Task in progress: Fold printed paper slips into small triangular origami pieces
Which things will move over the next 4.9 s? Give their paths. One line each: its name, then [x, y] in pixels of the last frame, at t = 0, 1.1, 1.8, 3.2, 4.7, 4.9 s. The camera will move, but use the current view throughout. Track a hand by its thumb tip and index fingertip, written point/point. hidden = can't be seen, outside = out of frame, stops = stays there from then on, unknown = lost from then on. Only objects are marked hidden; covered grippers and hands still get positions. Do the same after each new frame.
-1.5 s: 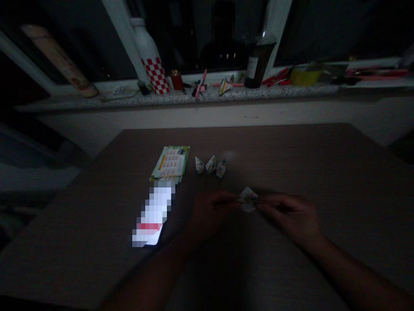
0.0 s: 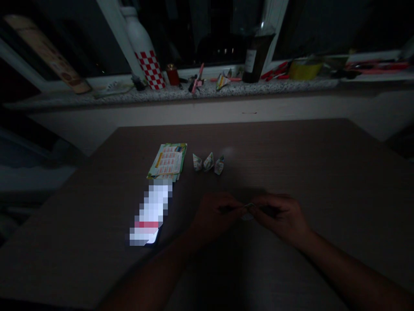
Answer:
left hand: [246, 211]/[247, 213] [243, 206]/[242, 210] [247, 222]/[248, 222] [250, 222]/[250, 224] [241, 217]/[241, 216] [242, 218]/[242, 217]
right hand: [251, 210]/[249, 210] [249, 210]/[245, 209] [252, 223]/[249, 224] [252, 221]/[254, 223] [256, 218]/[257, 218] [260, 217]/[261, 219]

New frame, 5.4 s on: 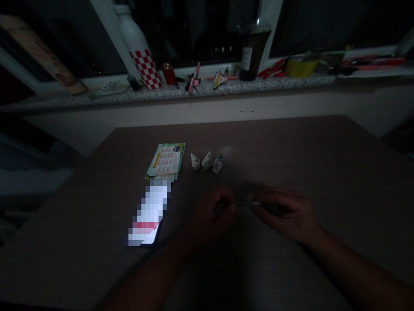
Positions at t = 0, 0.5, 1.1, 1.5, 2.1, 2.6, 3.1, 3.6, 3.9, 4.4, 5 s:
small folded printed paper slip: [246, 206] [248, 218] [249, 218] [245, 211] [248, 206] [249, 208] [253, 211] [252, 207] [247, 197] [242, 200] [240, 205]
left hand: [234, 208]/[232, 207] [243, 212]/[244, 213] [243, 209]/[243, 210] [240, 204]/[239, 206] [242, 205]/[239, 206] [242, 208]/[242, 208] [246, 217]/[251, 216] [239, 206]/[241, 209] [231, 197]/[232, 196] [245, 208]/[242, 203] [245, 210]/[243, 210]
right hand: [255, 208]/[255, 208] [253, 210]/[251, 211] [252, 208]/[249, 208] [251, 208]/[248, 209] [253, 202]/[252, 203] [254, 212]/[252, 210] [255, 216]/[255, 218] [264, 208]/[264, 209] [258, 205]/[257, 201] [252, 209]/[251, 206] [252, 212]/[249, 212]

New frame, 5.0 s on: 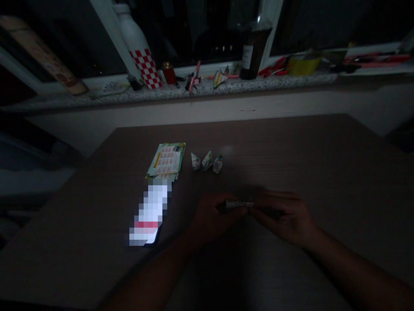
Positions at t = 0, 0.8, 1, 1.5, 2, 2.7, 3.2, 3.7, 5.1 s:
small folded printed paper slip: [240, 205] [243, 206] [246, 205] [243, 208] [234, 214] [235, 213] [242, 205] hidden [246, 206]
left hand: [246, 210]/[243, 210] [238, 201]/[245, 204] [242, 207]/[246, 201] [242, 208]/[242, 210] [242, 210]/[243, 214] [240, 210]/[239, 216] [225, 198]/[224, 204] [241, 208]/[241, 213] [240, 212]/[242, 208]
right hand: [252, 212]/[249, 212] [253, 210]/[252, 209] [251, 212]/[250, 212] [251, 214]/[247, 215] [250, 217]/[247, 220] [250, 218]/[247, 221] [259, 208]/[255, 209] [251, 216]/[249, 222] [255, 212]/[251, 212]

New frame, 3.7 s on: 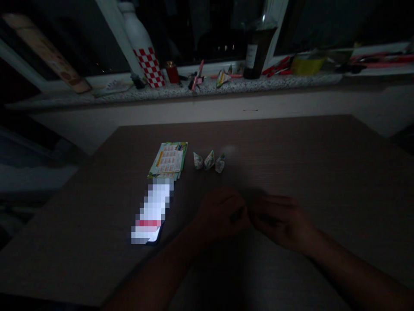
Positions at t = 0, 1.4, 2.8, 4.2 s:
left hand: [245, 209]/[244, 213] [244, 212]/[245, 208] [247, 200]/[247, 207] [241, 206]/[241, 203]
right hand: [254, 217]/[252, 222] [258, 213]/[255, 212] [259, 196]/[259, 197] [258, 207]/[255, 197]

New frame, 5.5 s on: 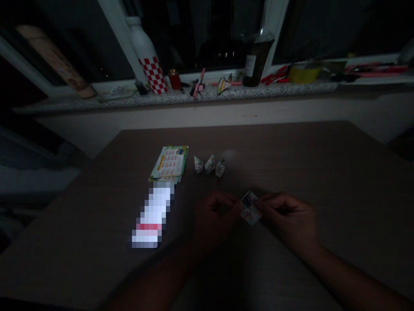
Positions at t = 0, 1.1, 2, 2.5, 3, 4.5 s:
left hand: [240, 205]/[233, 209] [238, 204]/[233, 212] [239, 202]/[232, 209] [248, 211]/[237, 203] [246, 208]/[225, 205] [237, 210]/[236, 203]
right hand: [258, 204]/[263, 212] [251, 206]/[258, 196] [250, 207]/[253, 185] [253, 207]/[274, 209] [255, 206]/[282, 208] [255, 221]/[252, 207]

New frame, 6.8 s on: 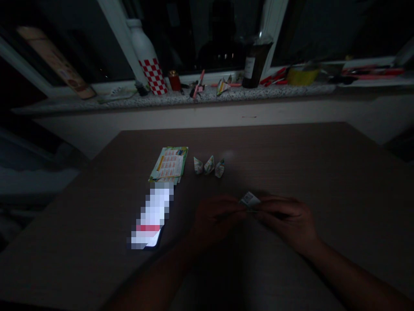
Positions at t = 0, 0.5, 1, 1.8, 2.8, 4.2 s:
small folded printed paper slip: [250, 201] [249, 199] [251, 203] [249, 215] [252, 211] [248, 218]
left hand: [244, 215]/[249, 212] [244, 210]/[245, 208] [245, 207]/[242, 212] [244, 210]/[241, 208] [247, 215]/[249, 215] [241, 208]/[240, 216]
right hand: [256, 214]/[253, 209] [257, 207]/[255, 207] [256, 205]/[259, 209] [257, 214]/[248, 213] [252, 218]/[250, 220] [252, 213]/[251, 215]

